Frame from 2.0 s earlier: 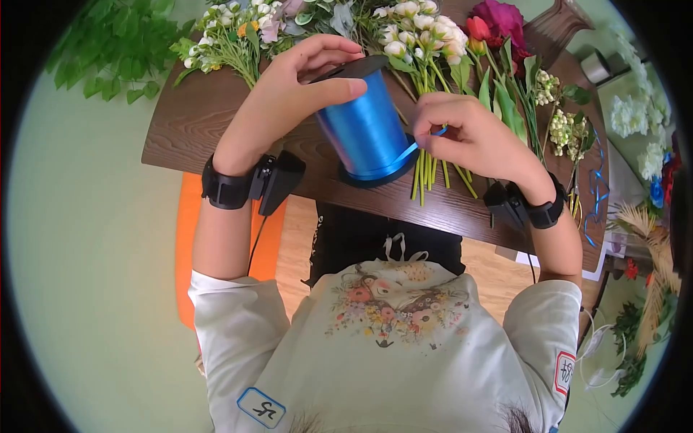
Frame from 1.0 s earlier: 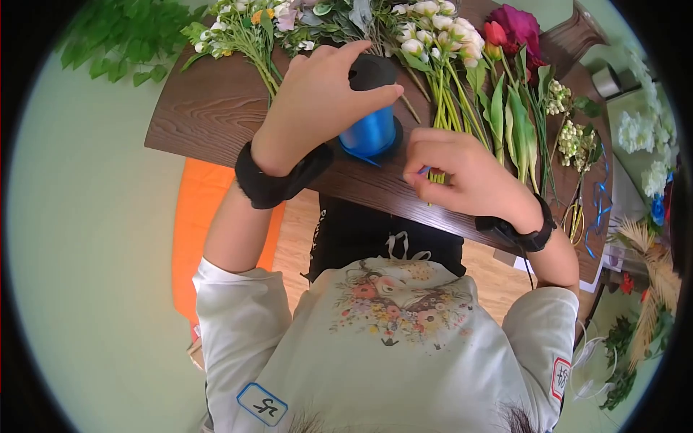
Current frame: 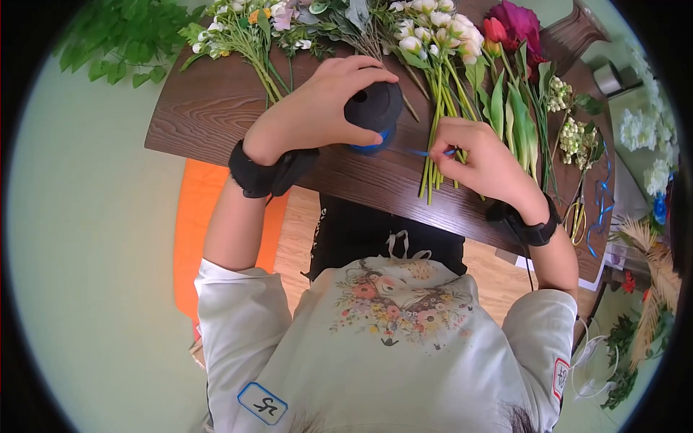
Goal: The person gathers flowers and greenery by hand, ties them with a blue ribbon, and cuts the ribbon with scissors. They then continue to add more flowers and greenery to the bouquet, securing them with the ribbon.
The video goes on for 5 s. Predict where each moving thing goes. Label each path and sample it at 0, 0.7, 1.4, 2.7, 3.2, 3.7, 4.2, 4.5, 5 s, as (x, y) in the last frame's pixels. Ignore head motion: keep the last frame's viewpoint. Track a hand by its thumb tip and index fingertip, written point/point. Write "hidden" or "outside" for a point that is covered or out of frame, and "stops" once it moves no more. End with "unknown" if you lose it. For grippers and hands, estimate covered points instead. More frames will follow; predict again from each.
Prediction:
blue ribbon spool: (372, 114) (357, 116) (386, 103) (381, 106) (386, 99) (401, 104) (379, 109) (365, 87) (365, 87)
length of blue ribbon: (413, 153) (426, 141) (477, 151) (484, 162) (476, 172) (489, 185) (485, 155) (492, 145) (507, 148)
left hand: (370, 138)/(395, 81) (380, 107)/(390, 74) (389, 103)/(411, 73) (377, 108)/(409, 69) (386, 95)/(416, 55) (405, 100)/(443, 66) (386, 100)/(421, 74) (415, 134)/(429, 125) (405, 134)/(404, 134)
right hand: (442, 161)/(444, 157) (486, 154)/(488, 151) (551, 179)/(554, 178) (579, 203)/(579, 203) (579, 224)/(578, 226) (589, 245)/(587, 248) (594, 207)/(595, 210) (600, 187)/(602, 188) (606, 185)/(607, 184)

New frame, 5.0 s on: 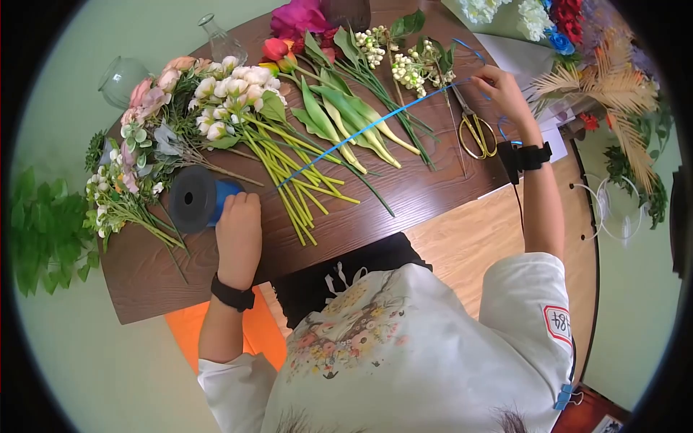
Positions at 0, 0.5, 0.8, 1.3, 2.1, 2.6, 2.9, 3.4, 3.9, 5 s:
blue ribbon spool: (205, 199) (205, 199) (205, 199) (205, 199) (205, 199) (205, 199) (205, 199) (205, 199) (205, 199) (216, 104)
length of blue ribbon: (365, 130) (360, 161) (359, 163) (365, 158) (370, 151) (371, 149) (370, 148) (424, 137) stops
gold-handled scissors: (470, 119) (470, 119) (468, 118) (508, 113) (314, 229) (290, 230) (289, 229) (295, 223) (426, 94) (461, 114)
left hand: (253, 209)/(252, 210) (256, 207)/(253, 211) (253, 210)/(252, 215) (249, 215)/(250, 213) (247, 215)/(247, 215) (257, 221)/(250, 220) (255, 222)/(246, 207) (257, 221)/(249, 212) (235, 215)/(212, 187) (213, 108)/(182, 41)
right hand: (474, 79)/(476, 76) (483, 128)/(487, 114) (473, 135)/(480, 121) (502, 119)/(510, 107) (278, 211)/(309, 255) (246, 222)/(274, 250) (245, 229)/(281, 255) (249, 224)/(286, 251) (403, 119)/(411, 113) (466, 119)/(477, 113)

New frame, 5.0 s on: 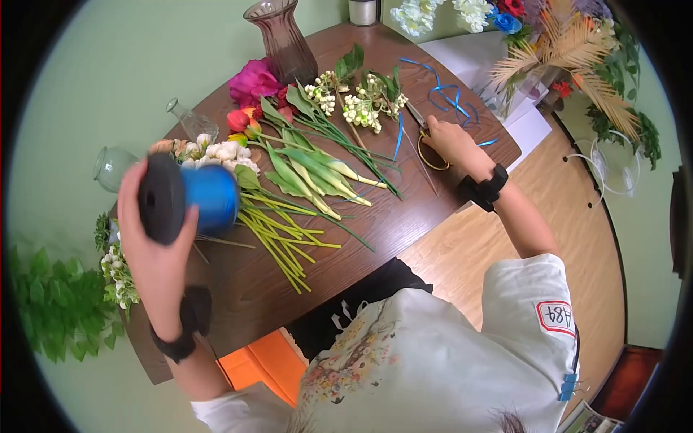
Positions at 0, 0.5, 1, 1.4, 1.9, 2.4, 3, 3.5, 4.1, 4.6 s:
blue ribbon spool: (189, 198) (370, 13) (351, 29) (351, 32) (345, 26) stops
length of blue ribbon: (392, 158) (355, 180) (494, 139) (471, 123) (452, 112) (475, 78) (444, 87) (477, 74) (451, 74) (447, 86)
left hand: (187, 206)/(147, 161) (382, 5)/outside (362, 21)/(340, 4) (357, 26)/(339, 10) (340, 23)/(326, 9) (468, 64)/(489, 68) (432, 74)/(423, 70) (476, 71)/(469, 76) (434, 59)/(418, 62) (426, 59)/(426, 57)
right hand: (425, 138)/(435, 128) (408, 124)/(403, 120) (495, 92)/(493, 104) (468, 97)/(469, 97) (469, 128)/(471, 129) (484, 79)/(482, 76) (469, 111)/(476, 109) (497, 69)/(494, 77) (482, 112)/(477, 120) (470, 120)/(472, 125)

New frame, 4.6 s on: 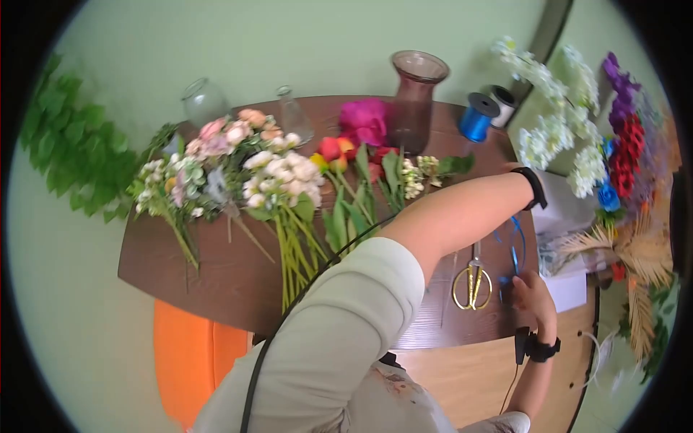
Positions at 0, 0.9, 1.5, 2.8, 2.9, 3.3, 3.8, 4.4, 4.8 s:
length of blue ribbon: (520, 236) (506, 232) stops
pink and lilac bouquet with gray leaves: (208, 173) (208, 173) (215, 174) (193, 140) (207, 138) (215, 136) (115, 154) (191, 146) (194, 159)
white blossom stem: hidden hidden hidden (257, 257) (257, 257) (248, 256) (246, 255) (293, 198) (250, 210)
left hand: (520, 199)/(522, 195) (203, 250)/(194, 249) (227, 225)/(224, 236) (200, 203)/(204, 205) (210, 203)/(214, 204) (212, 201)/(217, 201) (142, 194)/(147, 196) (199, 208)/(202, 205) (203, 216)/(206, 213)
right hand: (515, 282)/(514, 286) (302, 274)/(317, 263) (282, 239)/(290, 238) (294, 212)/(298, 210) (305, 207)/(307, 209) (256, 256)/(256, 243) (265, 257)/(264, 249) (307, 183)/(319, 167) (245, 213)/(250, 211)

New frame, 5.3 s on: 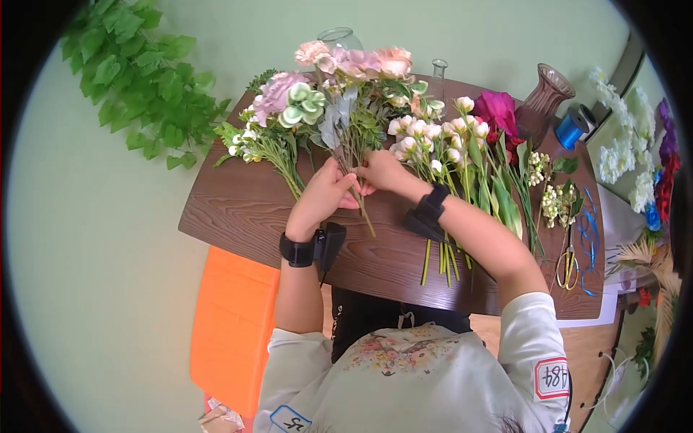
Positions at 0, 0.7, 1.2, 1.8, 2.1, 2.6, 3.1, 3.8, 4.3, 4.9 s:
pink and lilac bouquet with gray leaves: (336, 108) (361, 124) (360, 126) (349, 127) (358, 131) stops
peach and pink rose bouquet: (381, 114) (390, 102) stops
white tulip with green leaves: hidden (491, 212) (514, 186) (478, 169) (478, 168) (479, 178) stops
left hand: (352, 174)/(350, 174) (376, 185)/(369, 190) (388, 191)/(356, 178) (359, 188)/(342, 174) (362, 193)/(350, 181) (370, 182)/(345, 178) (457, 172)/(441, 155) (406, 148)/(393, 135) (343, 99)/(345, 98) (331, 90)/(335, 91)
right hand: (358, 171)/(368, 181) (491, 230)/(504, 234) (510, 214)/(514, 212) (476, 184)/(478, 185) (477, 168)/(480, 177) (478, 165)/(490, 173) (493, 145)/(501, 151) (521, 134)/(527, 148) (567, 116)/(573, 141) (587, 121)/(590, 149)

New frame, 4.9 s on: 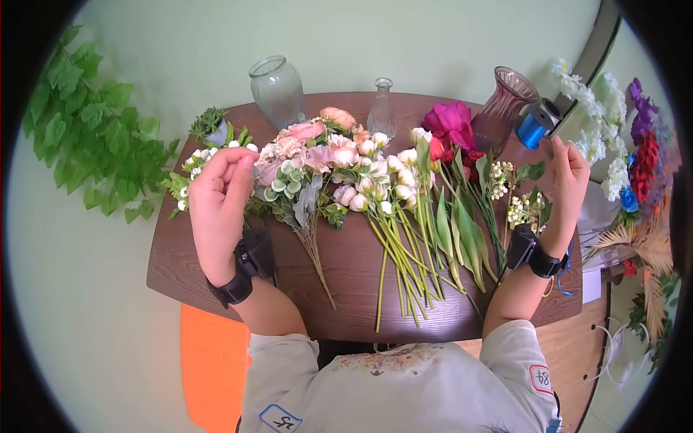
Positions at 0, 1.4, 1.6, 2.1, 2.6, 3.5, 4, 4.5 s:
left hand: (249, 160)/(255, 158) (238, 161)/(242, 160) (238, 161)/(242, 160) (356, 184)/(352, 170) (397, 212)/(389, 161) (391, 220)/(383, 173) (388, 220)/(381, 172) unknown
right hand: (556, 136)/(560, 167) (553, 138)/(557, 166) (553, 138)/(556, 166) (469, 139)/(471, 137) (408, 207)/(410, 160) (406, 220)/(410, 174) unknown

